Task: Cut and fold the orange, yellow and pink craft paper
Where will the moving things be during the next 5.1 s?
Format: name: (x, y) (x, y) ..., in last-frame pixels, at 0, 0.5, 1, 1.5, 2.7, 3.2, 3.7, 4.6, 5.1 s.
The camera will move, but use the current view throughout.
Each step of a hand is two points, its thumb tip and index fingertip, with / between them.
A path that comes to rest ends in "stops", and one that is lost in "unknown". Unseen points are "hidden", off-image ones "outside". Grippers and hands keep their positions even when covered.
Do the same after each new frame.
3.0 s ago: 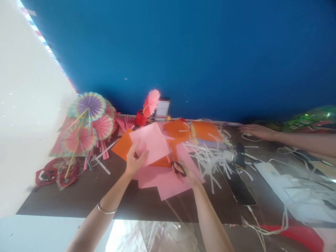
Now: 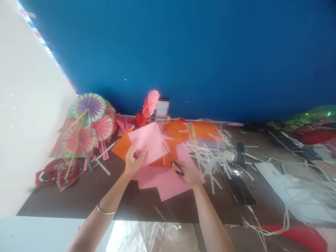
left hand: (145, 150)/(139, 139) (145, 150)/(139, 139) (145, 150)/(139, 139) (149, 153)/(145, 142) stops

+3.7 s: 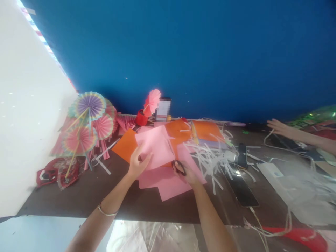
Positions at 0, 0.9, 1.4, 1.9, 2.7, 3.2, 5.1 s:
pink paper square: (155, 146) (155, 146) (155, 146) (155, 146) (160, 153) stops
left hand: (150, 154)/(146, 142) (150, 153)/(146, 142) (150, 153)/(145, 142) (150, 153)/(146, 141) (155, 159)/(151, 145) (155, 160)/(152, 146) (155, 162)/(154, 148)
right hand: (174, 161)/(178, 170) (174, 162)/(178, 170) (174, 163)/(178, 170) (174, 161)/(178, 170) (179, 161)/(176, 167) (177, 163)/(176, 163) (176, 162)/(174, 160)

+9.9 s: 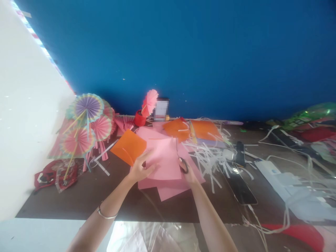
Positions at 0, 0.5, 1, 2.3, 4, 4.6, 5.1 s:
pink paper square: (163, 158) (162, 158) (162, 158) (164, 160) (163, 159) (122, 134) (120, 141)
black-handled scissors: (181, 161) (181, 161) (181, 161) hidden hidden (191, 156) (186, 161)
left hand: (156, 165)/(155, 150) (156, 164)/(155, 150) (156, 165)/(155, 150) (157, 166)/(157, 152) (156, 164)/(156, 150) (124, 141)/(120, 132) (119, 144)/(121, 135)

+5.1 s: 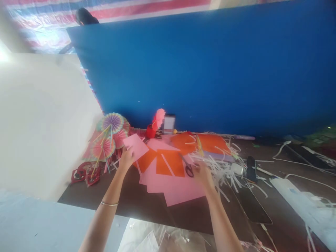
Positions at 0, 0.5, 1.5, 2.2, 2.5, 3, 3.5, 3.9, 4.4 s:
pink paper square: (135, 147) (135, 150) (135, 150) (135, 150) (135, 150) (117, 155) (109, 161) (116, 157) (133, 145)
left hand: (133, 152)/(134, 145) (132, 165)/(134, 160) (139, 174)/(141, 166) (149, 181)/(154, 171) (154, 181)/(158, 170) (141, 166)/(144, 159) (113, 167)/(114, 157) (122, 167)/(126, 164) (135, 156)/(138, 149)
right hand: (191, 164)/(192, 165) (174, 180)/(170, 174) (187, 174)/(185, 167) (176, 180)/(170, 175) (175, 183)/(168, 177) (176, 179)/(172, 173) stops

